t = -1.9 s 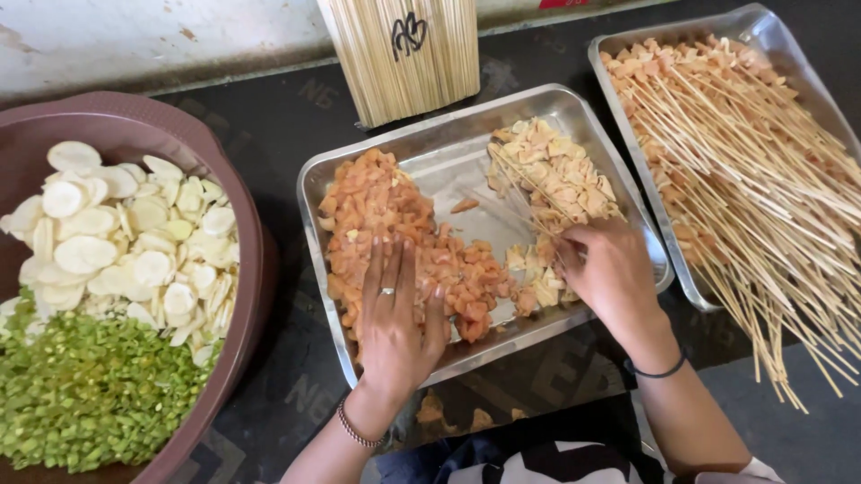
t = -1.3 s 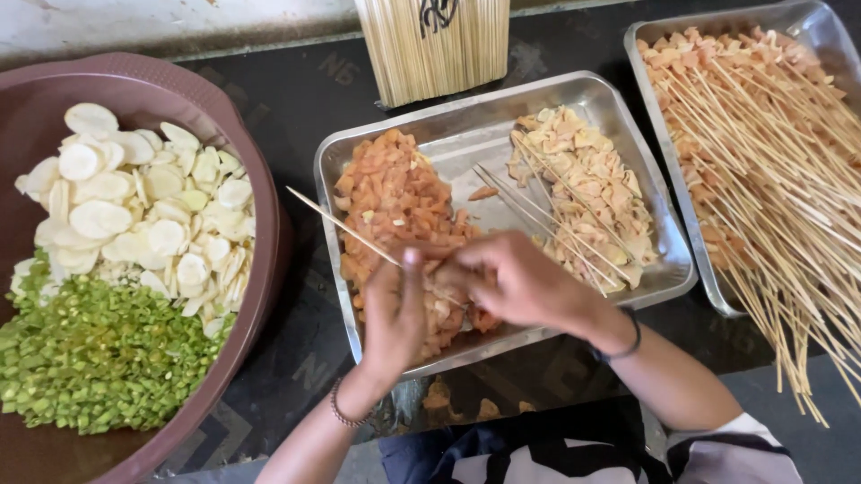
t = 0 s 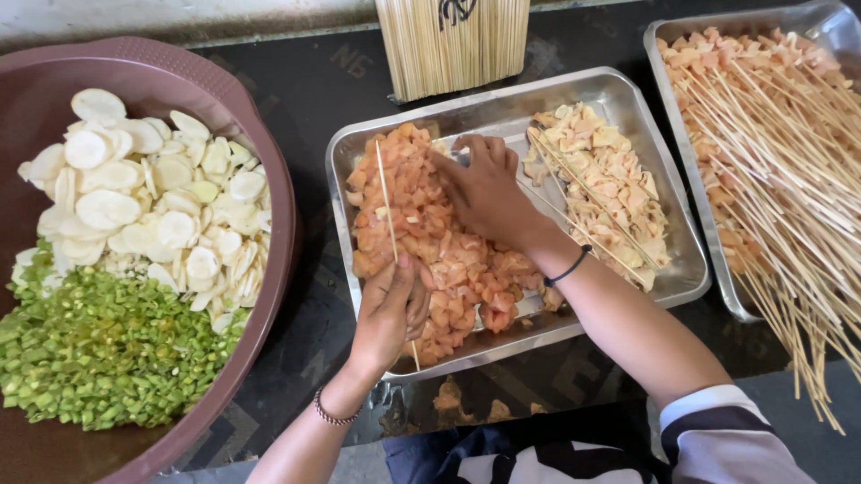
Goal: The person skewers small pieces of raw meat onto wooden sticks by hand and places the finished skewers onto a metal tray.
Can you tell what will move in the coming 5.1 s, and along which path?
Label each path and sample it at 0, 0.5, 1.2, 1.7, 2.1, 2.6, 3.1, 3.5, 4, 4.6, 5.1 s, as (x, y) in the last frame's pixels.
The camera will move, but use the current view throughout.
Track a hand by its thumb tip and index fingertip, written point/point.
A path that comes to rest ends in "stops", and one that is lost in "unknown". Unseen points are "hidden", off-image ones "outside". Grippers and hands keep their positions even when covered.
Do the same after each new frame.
wooden skewer: (397, 257) (403, 257) (415, 266) (426, 271) (436, 279) (446, 288) (446, 289) (448, 292) (445, 287) (451, 293) (432, 279)
pink raw meat chunk: hidden (440, 165) (467, 147) (466, 173) (471, 169) (480, 163) (481, 169) (480, 175) (471, 179) (472, 193) (445, 191)
left hand: (401, 258)/(429, 287) (409, 263)/(433, 290) (417, 270)/(442, 305) (428, 276)/(450, 314) (438, 282)/(459, 325) (448, 288)/(465, 335) (449, 289)/(464, 335) (450, 288)/(463, 337) (443, 283)/(451, 325) (451, 291)/(455, 331) (432, 275)/(441, 318)
right hand: (446, 186)/(429, 162) (434, 186)/(429, 157) (485, 145)/(459, 139) (477, 177)/(474, 166) (486, 174)/(471, 161) (491, 170)/(473, 155) (496, 166)/(479, 164) (491, 173)/(478, 172) (484, 175)/(471, 175) (482, 192)/(468, 194) (458, 190)/(435, 193)

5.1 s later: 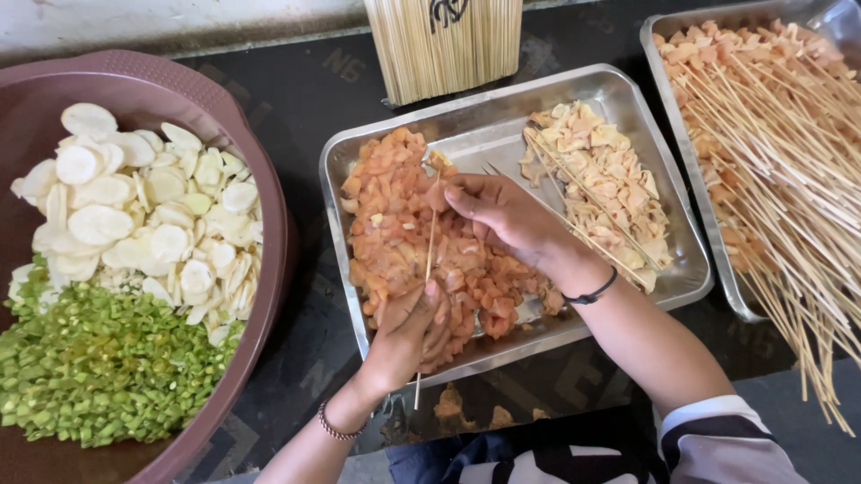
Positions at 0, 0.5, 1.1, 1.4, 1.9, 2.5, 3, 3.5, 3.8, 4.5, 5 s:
pink raw meat chunk: (439, 196) (432, 220) (425, 235) (426, 238) (432, 240) (433, 239) (433, 240) (434, 241) (434, 242) (436, 244) (444, 247)
pale piece of chicken skin: hidden hidden hidden hidden hidden hidden hidden hidden (521, 147) (499, 142) (493, 154)
right hand: (451, 195)/(429, 198) (442, 217)/(428, 230) (451, 195)/(454, 215) (559, 179)/(528, 165) (528, 169)/(521, 166) (506, 170)/(512, 166) (500, 181)/(523, 163) (523, 168)/(508, 161) (526, 164)/(506, 158) (505, 141)/(505, 140) (496, 165)/(489, 137)

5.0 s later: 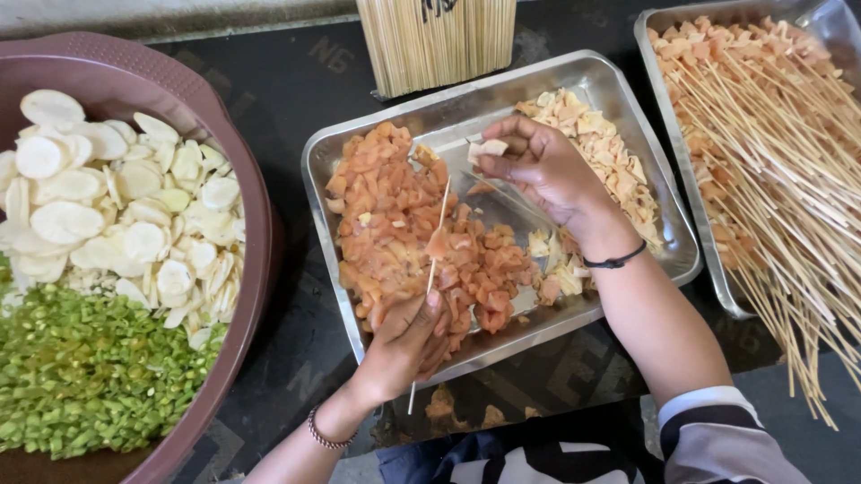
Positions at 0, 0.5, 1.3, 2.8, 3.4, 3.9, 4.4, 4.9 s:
wooden skewer: (429, 292) (430, 293) (437, 296) (446, 301) (447, 302) (445, 301) stops
pink raw meat chunk: (437, 245) (438, 247) (446, 253) (458, 262) (458, 263) (457, 260) (454, 258) (450, 255)
pale piece of chicken skin: (487, 149) (487, 150) (482, 175) (495, 180) (483, 201) (475, 210) (474, 197) (468, 194)
left hand: (430, 293)/(436, 335) (430, 293)/(435, 336) (437, 299)/(441, 341) stops
right hand: (490, 161)/(483, 132) (502, 146)/(480, 143) (492, 172)/(485, 175) (506, 178)/(493, 174) (490, 194)/(476, 196) (485, 208)/(466, 208) (489, 189)/(470, 167) (481, 188)/(469, 168)

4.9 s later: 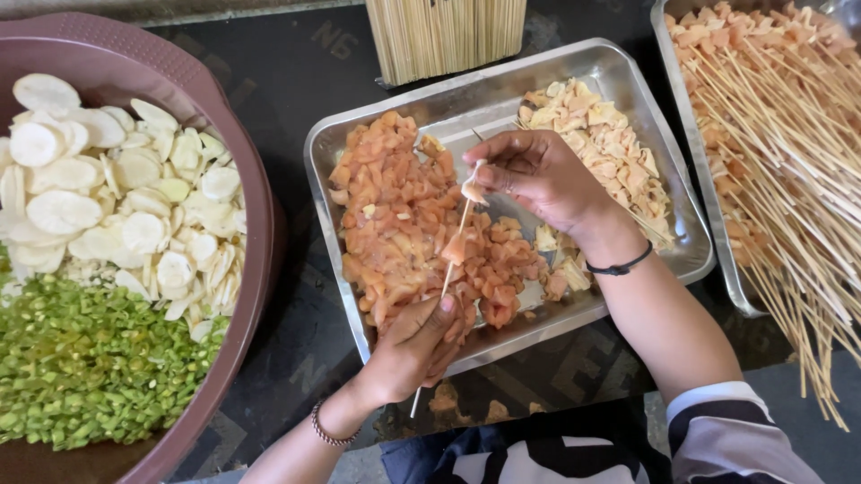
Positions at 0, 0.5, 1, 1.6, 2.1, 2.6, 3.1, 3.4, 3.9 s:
pink raw meat chunk: (455, 249) (449, 245) (447, 243) (444, 245) (445, 244) (446, 245) (438, 244) (438, 246) (435, 238)
pale piece of chicken skin: (474, 186) (466, 185) (459, 184) (456, 193) (457, 195) (461, 195) (444, 218) (444, 222) (441, 211)
left hand: (445, 298)/(447, 340) (439, 292)/(443, 337) (440, 293)/(444, 336) (439, 293)/(443, 336) (441, 294)/(445, 337) (440, 294)/(444, 338) (432, 292)/(438, 335) (431, 292)/(438, 336) (421, 283)/(435, 329)
right hand: (488, 179)/(475, 159) (478, 178)/(473, 171) (464, 191)/(462, 190) (463, 189)/(457, 183) (462, 182)/(455, 173) (468, 184)/(454, 183) (449, 215)/(439, 218) (448, 217)/(437, 226) (448, 269)/(429, 251)

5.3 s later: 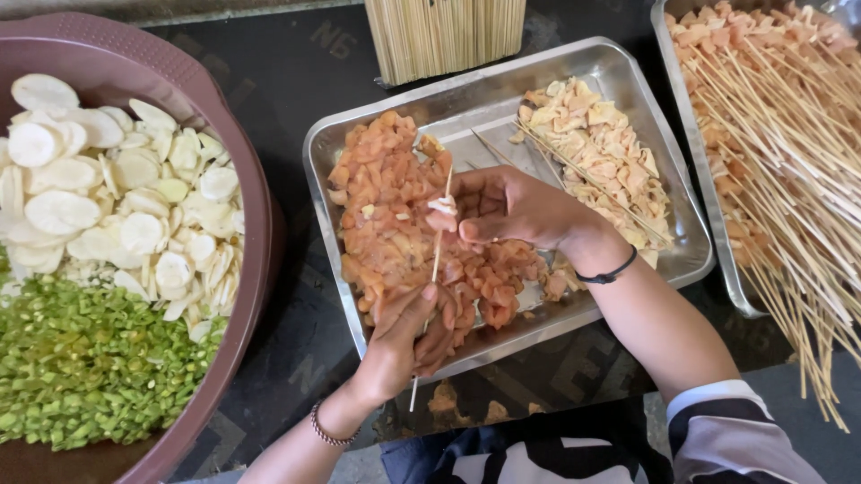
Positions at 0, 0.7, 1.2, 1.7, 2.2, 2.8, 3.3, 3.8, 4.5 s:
pink raw meat chunk: (441, 222) (425, 213) (428, 213) (428, 214) (437, 217) (452, 224) (452, 224) (454, 225) (460, 234)
pale piece of chicken skin: (443, 206) (424, 197) (428, 196) (429, 198) (439, 202) (452, 209) (453, 208) (456, 209) (460, 221)
light pink raw meat strip: hidden hidden hidden (456, 214) (450, 160) (466, 149) (467, 154) (469, 156) (465, 170)
left hand: (425, 284)/(447, 328) (418, 280)/(442, 320) (422, 280)/(441, 319) (421, 280)/(441, 318) (427, 283)/(446, 322) (434, 285)/(454, 327) (435, 285)/(455, 326) (439, 287)/(455, 327) (443, 296)/(446, 337)
right hand: (465, 241)/(428, 217) (460, 189)/(443, 194) (450, 255)/(447, 228) (436, 241)/(428, 225) (465, 174)/(446, 173) (479, 161)/(455, 151) (490, 154)/(461, 159) (483, 164)/(474, 168) (477, 174)/(460, 178)

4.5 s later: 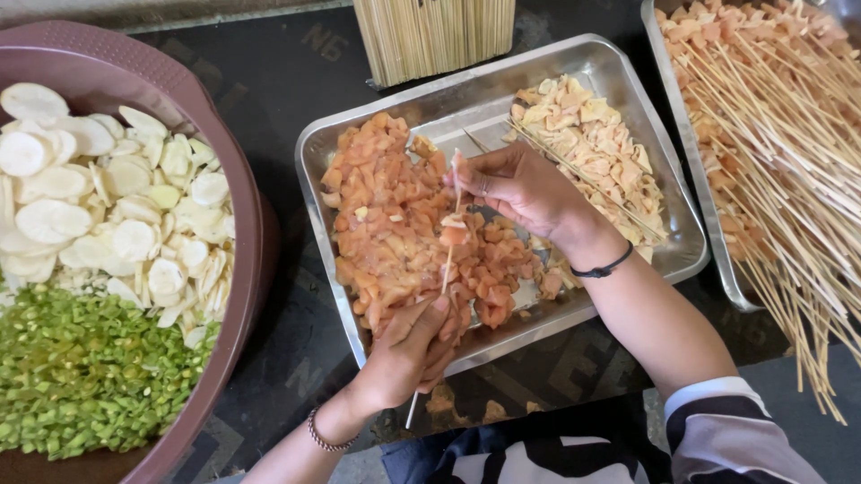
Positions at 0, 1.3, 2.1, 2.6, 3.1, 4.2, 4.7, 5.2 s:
wooden skewer: (444, 290) (426, 281) (431, 285) (429, 286) (426, 287) (417, 280) (423, 283) (424, 285)
pink raw meat chunk: (453, 235) (435, 221) (446, 227) (443, 228) (441, 230) (422, 220) (432, 220) (433, 226)
pale piece of chicken skin: (453, 222) (437, 206) (450, 214) (447, 216) (444, 218) (426, 205) (429, 200) (436, 208)
light pink raw meat strip: (457, 171) (444, 178) (450, 186) (446, 192) (443, 193) (427, 175) (435, 175) (437, 179)
left hand: (438, 297)/(441, 338) (423, 283)/(441, 325) (429, 289)/(467, 303) (427, 290)/(464, 309) (425, 290)/(462, 309) (417, 289)/(451, 309) (421, 287)/(458, 312) (420, 287)/(456, 315)
right hand: (470, 175)/(453, 179) (463, 171)/(436, 189) (464, 172)/(444, 177) (460, 177)/(440, 188) (456, 185)/(437, 192) (440, 225)/(416, 212) (435, 206)/(418, 212) (433, 232)/(410, 227)

